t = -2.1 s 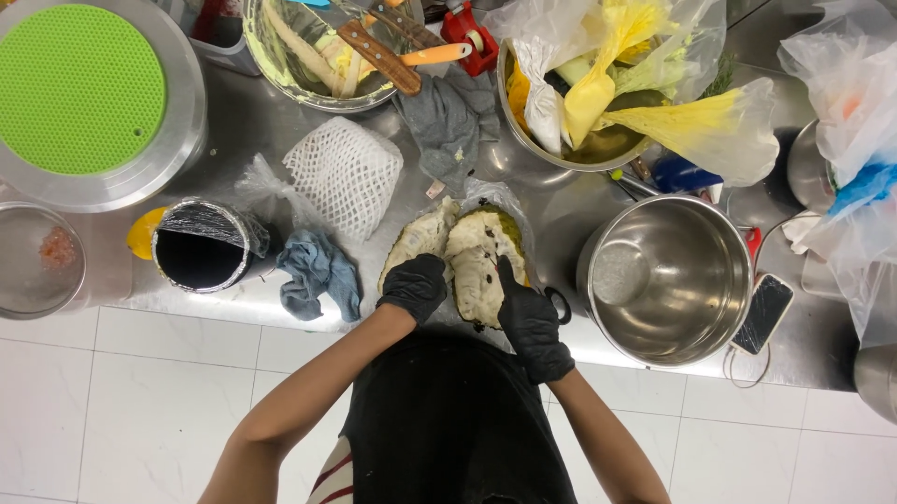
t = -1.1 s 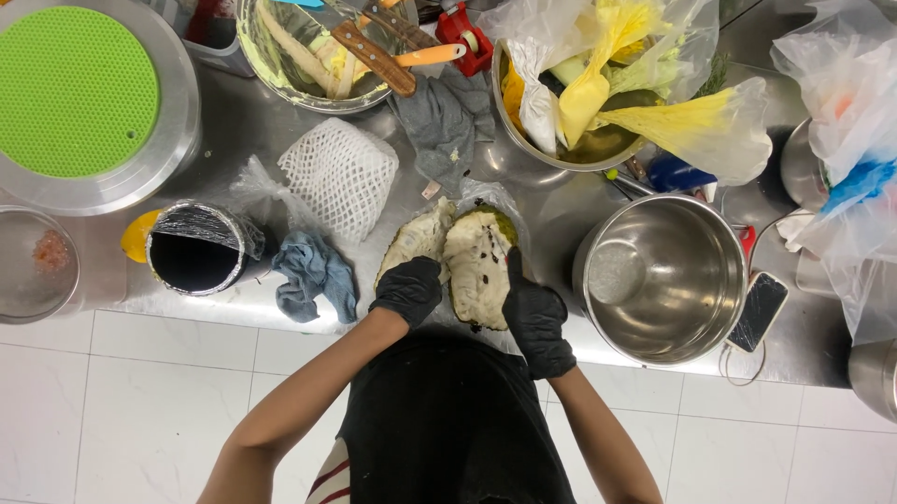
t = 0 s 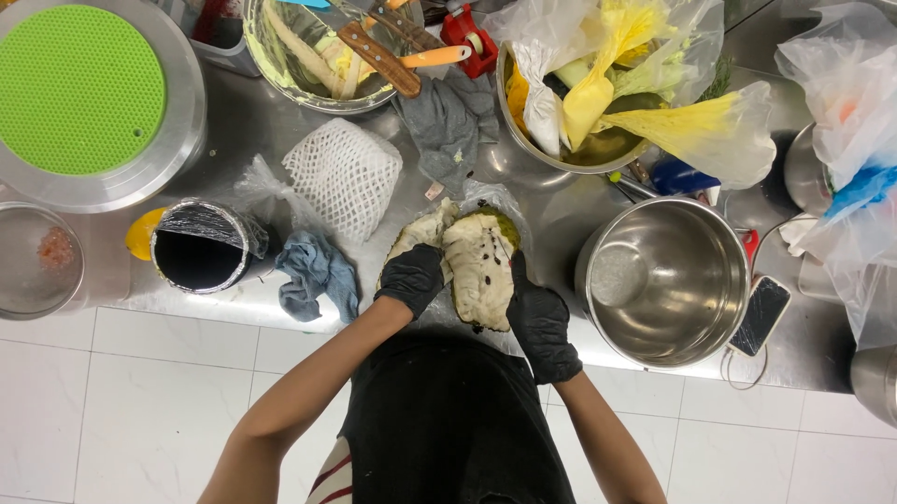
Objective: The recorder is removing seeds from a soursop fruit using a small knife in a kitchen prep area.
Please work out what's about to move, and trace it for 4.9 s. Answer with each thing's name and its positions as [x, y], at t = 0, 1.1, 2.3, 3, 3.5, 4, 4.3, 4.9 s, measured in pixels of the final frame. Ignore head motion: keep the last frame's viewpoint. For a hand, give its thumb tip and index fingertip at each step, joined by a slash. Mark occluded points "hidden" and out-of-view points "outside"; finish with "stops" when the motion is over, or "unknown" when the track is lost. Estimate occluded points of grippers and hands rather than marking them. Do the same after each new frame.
right hand: [520, 292]/[521, 250] [498, 306]/[497, 262] [501, 302]/[507, 257] [498, 299]/[504, 251] [502, 297]/[510, 250] [499, 306]/[503, 258] stops

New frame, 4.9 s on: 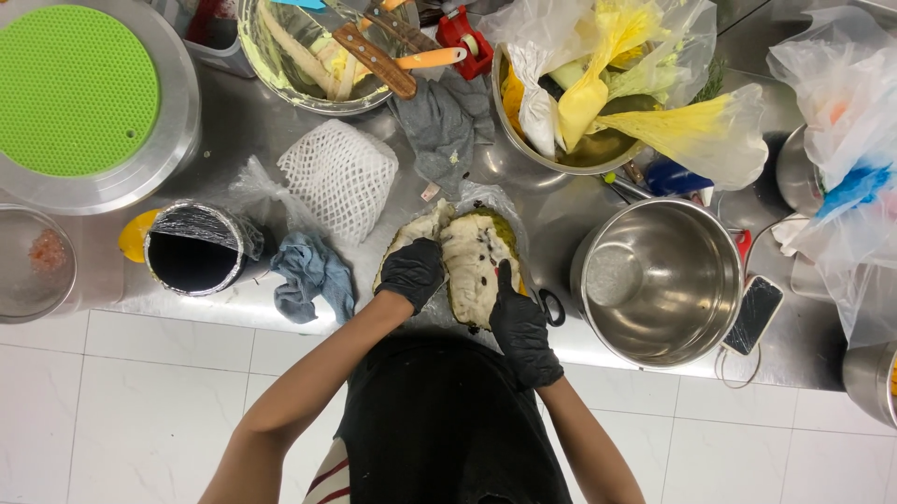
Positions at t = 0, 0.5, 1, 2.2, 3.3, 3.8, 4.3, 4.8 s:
small red-handled knife: [498, 267] [486, 262] [489, 269] [480, 262] hidden hidden [487, 252] [490, 255]
right hand: [500, 302]/[506, 261] [486, 306]/[499, 259] [488, 314]/[500, 266] [484, 296]/[485, 256] [497, 302]/[504, 256] [480, 297]/[481, 252] [491, 291]/[497, 246] [497, 304]/[503, 253]

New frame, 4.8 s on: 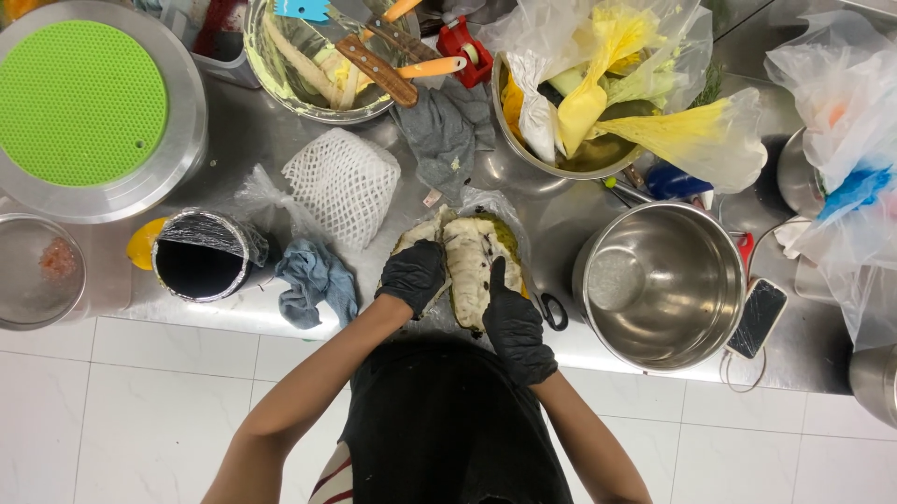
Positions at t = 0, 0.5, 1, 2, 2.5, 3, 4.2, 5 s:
small red-handled knife: [489, 260] [492, 262] [493, 264] [486, 296] [496, 261] [485, 262] [497, 252] [495, 244]
right hand: [498, 309]/[503, 258] [498, 285]/[495, 255] [504, 284]/[495, 267] [498, 312]/[486, 289] [499, 285]/[498, 249] [489, 287]/[486, 251] [511, 271]/[507, 261] [521, 260]/[517, 251]

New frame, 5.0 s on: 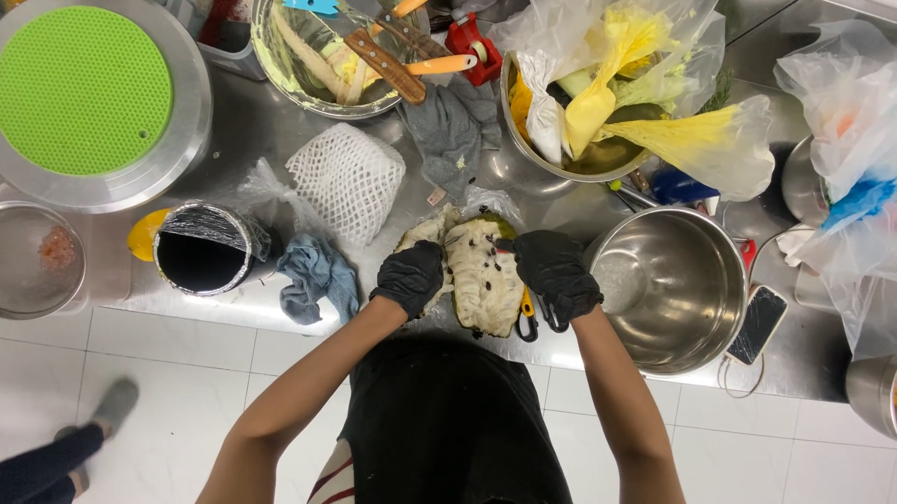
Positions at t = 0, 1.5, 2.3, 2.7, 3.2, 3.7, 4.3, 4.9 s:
small red-handled knife: [498, 245] hidden hidden hidden hidden [487, 269] [495, 269] [481, 272]
left hand: [435, 263]/[432, 261] [434, 264]/[432, 261] [443, 283]/[442, 279] [436, 278]/[435, 276] [437, 281]/[435, 276] [436, 269]/[434, 264] [422, 265]/[420, 263] [431, 258]/[429, 258]
right hand: [523, 263]/[520, 253] [491, 330]/[508, 278] [497, 339]/[514, 284] [501, 335]/[508, 278] [489, 323]/[485, 278] [492, 315]/[495, 268] [498, 304]/[500, 263] [488, 307]/[480, 262]

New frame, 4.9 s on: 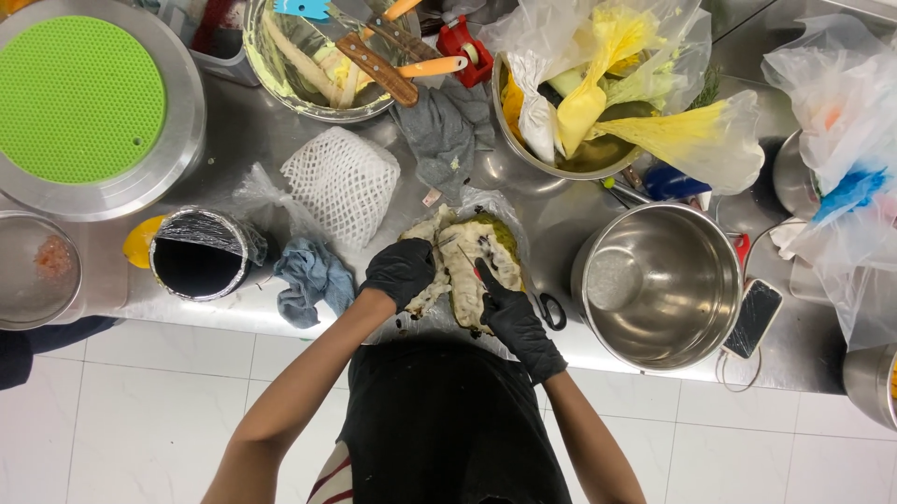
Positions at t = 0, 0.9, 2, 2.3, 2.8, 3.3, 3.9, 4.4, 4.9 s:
small red-handled knife: [478, 272] [492, 256] [497, 245] [497, 249] [503, 255] [492, 245] stops
left hand: [428, 259]/[426, 259] [430, 248]/[427, 247] [438, 252]/[438, 244] [436, 251]/[436, 246] [438, 252]/[436, 248] [436, 250]/[431, 250] stops
right hand: [486, 306]/[477, 261] [502, 285]/[495, 246] [505, 263]/[499, 235] [504, 268]/[497, 242] [516, 272]/[502, 249] [503, 262]/[493, 241] [521, 255]/[501, 237] [514, 253]/[497, 235] [509, 254]/[493, 234]

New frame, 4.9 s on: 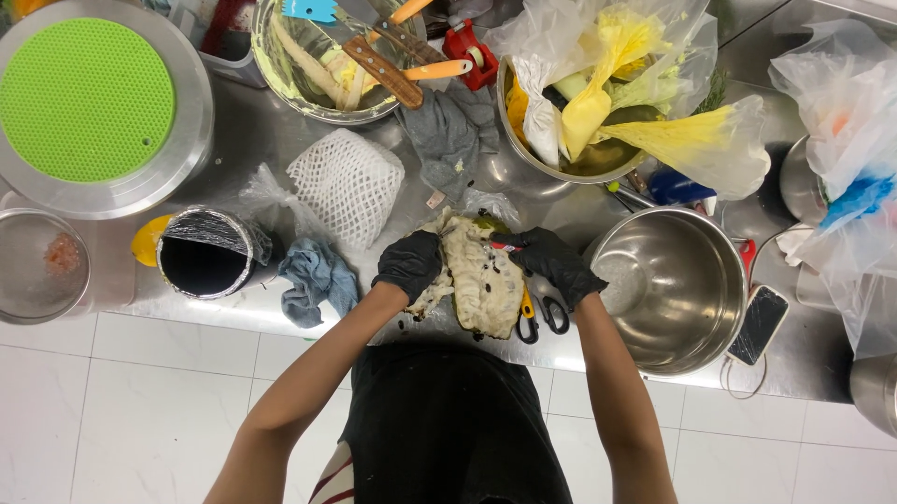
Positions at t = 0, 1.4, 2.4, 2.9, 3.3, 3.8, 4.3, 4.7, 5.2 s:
small red-handled knife: [498, 245] [511, 275] [504, 249] [506, 236] [501, 231] [507, 237] [517, 275] [502, 298] [505, 294]
small metal utensil: hidden hidden [458, 233] [457, 234] [457, 233] [456, 236] [447, 252] [442, 283] [437, 282]
left hand: [433, 252]/[432, 251] [433, 262]/[433, 258] [444, 256]/[445, 248] [446, 254]/[445, 249] [446, 254]/[444, 249] [447, 252]/[441, 251] [437, 266]/[433, 264] [430, 297]/[427, 298] [422, 296]/[420, 297]
right hand: [512, 258]/[497, 237] [530, 288]/[509, 268] [520, 261]/[503, 246] [521, 241]/[508, 232] [517, 246]/[510, 230] [523, 247]/[507, 234] [530, 288]/[515, 268] [507, 320]/[501, 295] [511, 313]/[507, 296]

